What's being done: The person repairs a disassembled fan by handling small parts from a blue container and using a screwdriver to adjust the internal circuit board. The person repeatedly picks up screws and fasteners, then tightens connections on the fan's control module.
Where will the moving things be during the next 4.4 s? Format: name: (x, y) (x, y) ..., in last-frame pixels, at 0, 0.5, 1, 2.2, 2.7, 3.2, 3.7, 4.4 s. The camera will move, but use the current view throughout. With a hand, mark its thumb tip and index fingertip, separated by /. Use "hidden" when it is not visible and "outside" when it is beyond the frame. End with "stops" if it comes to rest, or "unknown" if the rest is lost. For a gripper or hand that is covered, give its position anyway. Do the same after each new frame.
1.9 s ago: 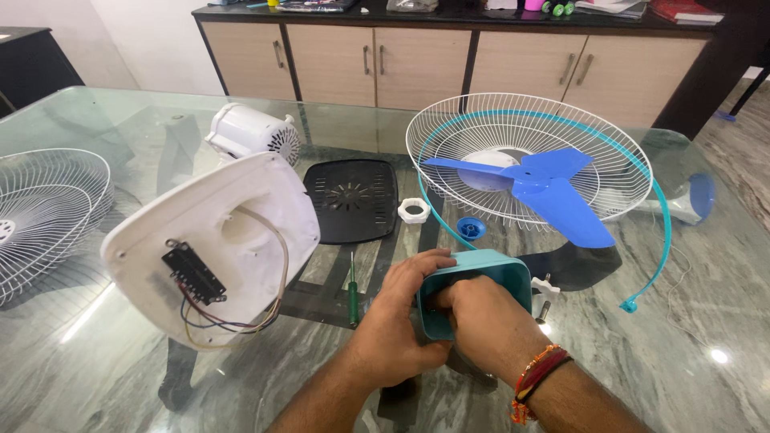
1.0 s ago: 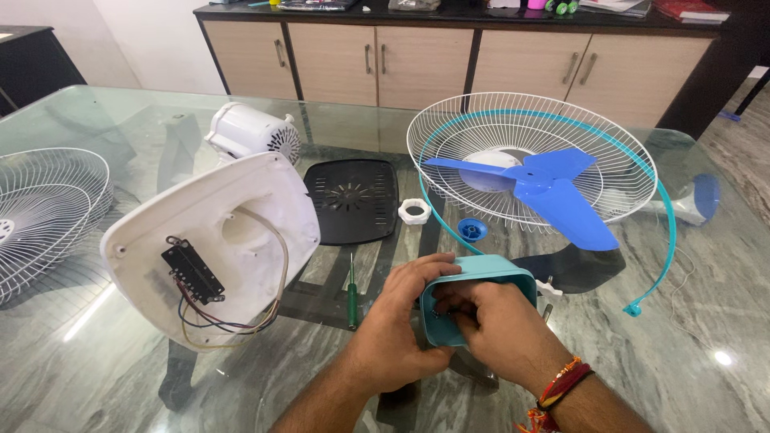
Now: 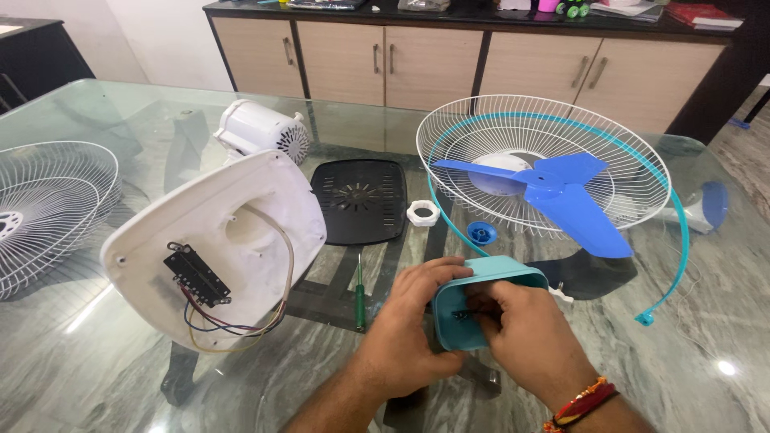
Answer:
teal plastic container: (488, 301) (487, 299) (490, 298) (478, 281) (485, 285) (481, 282) (495, 287) (498, 287)
left hand: (457, 356)/(465, 272) (461, 357)/(467, 273) (462, 353)/(467, 271) (459, 335)/(435, 247) (463, 337)/(444, 254) (469, 337)/(429, 251) (496, 345)/(430, 259) (174, 286)/(110, 252)
right hand: (481, 315)/(467, 293) (468, 311)/(459, 293) (462, 312)/(450, 298) (504, 355)/(509, 343) (503, 357)/(507, 340) (540, 332)/(543, 325) (578, 300)/(569, 294) (315, 263)/(305, 258)

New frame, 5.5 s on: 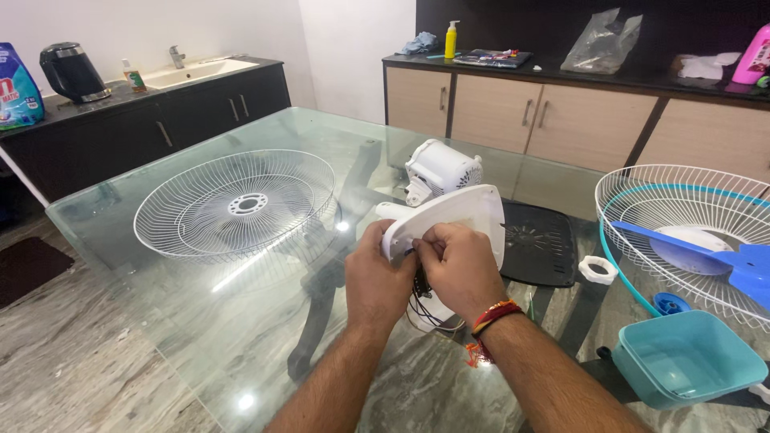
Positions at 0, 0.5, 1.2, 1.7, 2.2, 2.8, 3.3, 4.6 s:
white fan base with switch module and motor: (443, 238) (442, 239) (441, 243) (441, 243) (442, 242) (436, 250) (430, 251) (442, 252)
left hand: (414, 251)/(397, 228) (417, 255)/(395, 232) (423, 277)/(397, 259) (425, 277)/(401, 261) (425, 276)/(401, 261) (417, 279)/(391, 253) (410, 283)/(394, 271) (419, 293)/(413, 279)
right hand: (417, 244)/(424, 248) (425, 252)/(436, 269) (430, 296)/(432, 304) (431, 298)/(430, 300) (430, 297)/(434, 298) (524, 313)/(533, 312) (696, 360)/(712, 366) (466, 311)/(458, 301)

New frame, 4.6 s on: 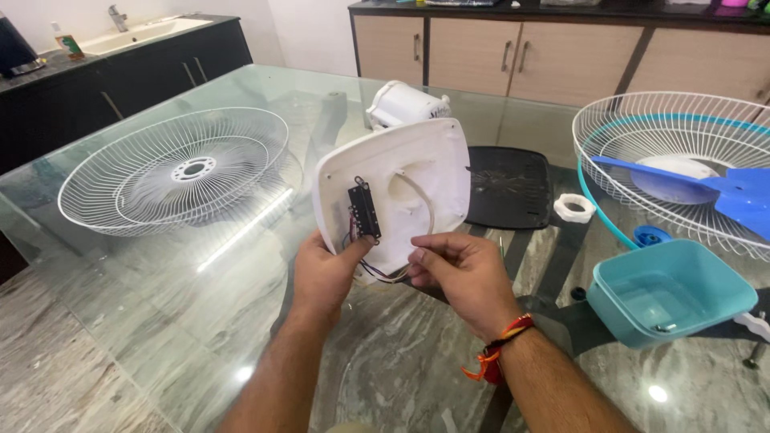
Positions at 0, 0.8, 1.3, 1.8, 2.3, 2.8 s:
white fan base with switch module and motor: (393, 195) (408, 200) stops
left hand: (372, 239)/(367, 227) (377, 250)/(372, 234) (375, 256)/(371, 236) stops
right hand: (420, 252)/(413, 244) (395, 262)/(393, 255) (394, 262)/(391, 251) (393, 260)/(391, 253) (394, 255)/(393, 245) (392, 257)/(390, 245)

